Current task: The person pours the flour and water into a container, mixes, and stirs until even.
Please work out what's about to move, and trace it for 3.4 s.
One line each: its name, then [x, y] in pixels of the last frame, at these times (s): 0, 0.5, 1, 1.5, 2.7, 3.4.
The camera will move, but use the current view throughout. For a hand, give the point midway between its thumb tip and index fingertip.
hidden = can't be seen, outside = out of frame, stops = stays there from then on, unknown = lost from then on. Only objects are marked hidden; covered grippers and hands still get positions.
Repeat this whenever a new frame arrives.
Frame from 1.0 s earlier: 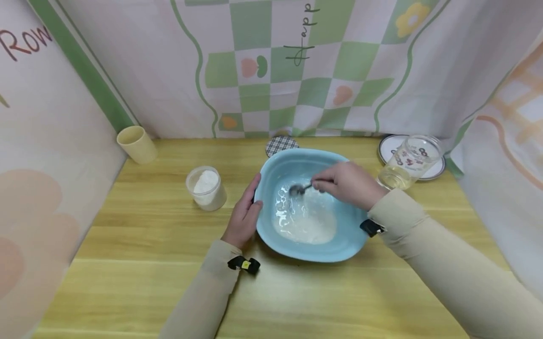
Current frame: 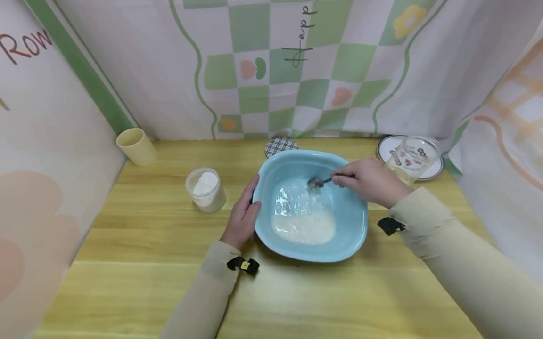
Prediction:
metal spoon with dark handle: [324, 181] [324, 191] [318, 193] [314, 205] hidden [292, 208]

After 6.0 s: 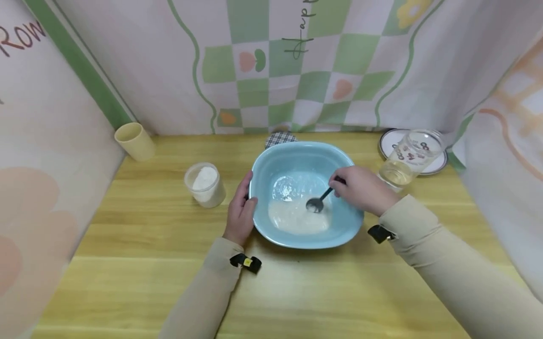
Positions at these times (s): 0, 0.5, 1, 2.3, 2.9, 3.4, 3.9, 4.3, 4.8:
metal spoon with dark handle: hidden hidden [326, 209] [316, 204] [303, 218] [299, 215] [310, 198] [305, 205] [312, 170]

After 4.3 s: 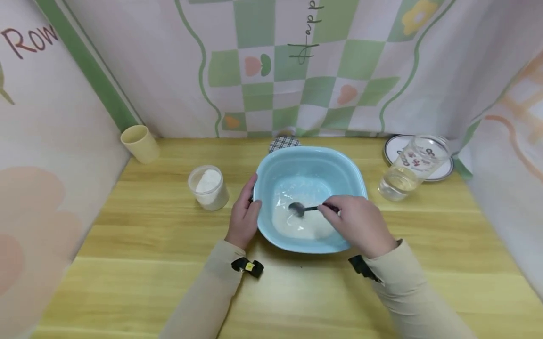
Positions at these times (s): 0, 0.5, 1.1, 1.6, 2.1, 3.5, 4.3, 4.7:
metal spoon with dark handle: [309, 209] [316, 174] [304, 216] [297, 214] [312, 181] [330, 184] [332, 186] [333, 188]
right hand: [333, 212] [327, 175] [319, 211] [319, 209] [331, 184] [345, 191] unknown

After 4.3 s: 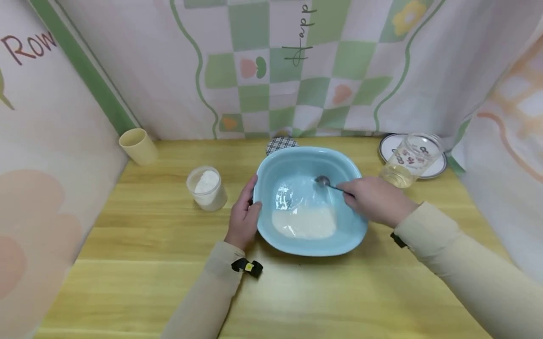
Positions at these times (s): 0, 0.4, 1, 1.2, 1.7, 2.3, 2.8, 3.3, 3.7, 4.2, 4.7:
metal spoon with dark handle: [328, 185] [329, 186] [334, 218] [335, 191] [334, 199] [332, 212] [300, 207] [329, 220] [330, 219] [326, 215] [324, 206]

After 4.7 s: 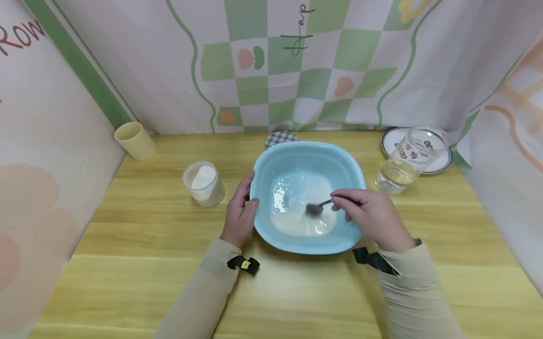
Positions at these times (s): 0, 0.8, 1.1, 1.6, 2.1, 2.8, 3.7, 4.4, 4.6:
metal spoon with dark handle: [323, 203] [323, 218] [329, 219] [329, 219] [328, 218] [322, 209] [312, 220] [313, 201] [308, 222]
right hand: [342, 200] [341, 209] [347, 208] [346, 208] [345, 208] [343, 204] [334, 210] [334, 203] [330, 213]

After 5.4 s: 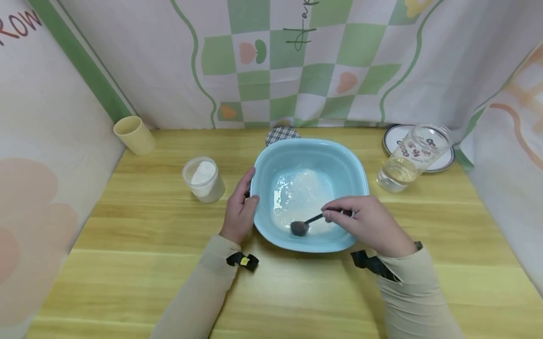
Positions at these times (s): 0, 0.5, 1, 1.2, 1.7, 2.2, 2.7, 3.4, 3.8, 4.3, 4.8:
metal spoon with dark handle: [311, 220] [310, 219] [312, 205] [311, 208] [304, 218] [297, 217] [307, 214] [319, 217] [329, 209] [335, 207] [336, 213]
right hand: [335, 209] [334, 209] [336, 203] [339, 204] [330, 211] [322, 211] [333, 206] [344, 209] [351, 204] [358, 203] [359, 207]

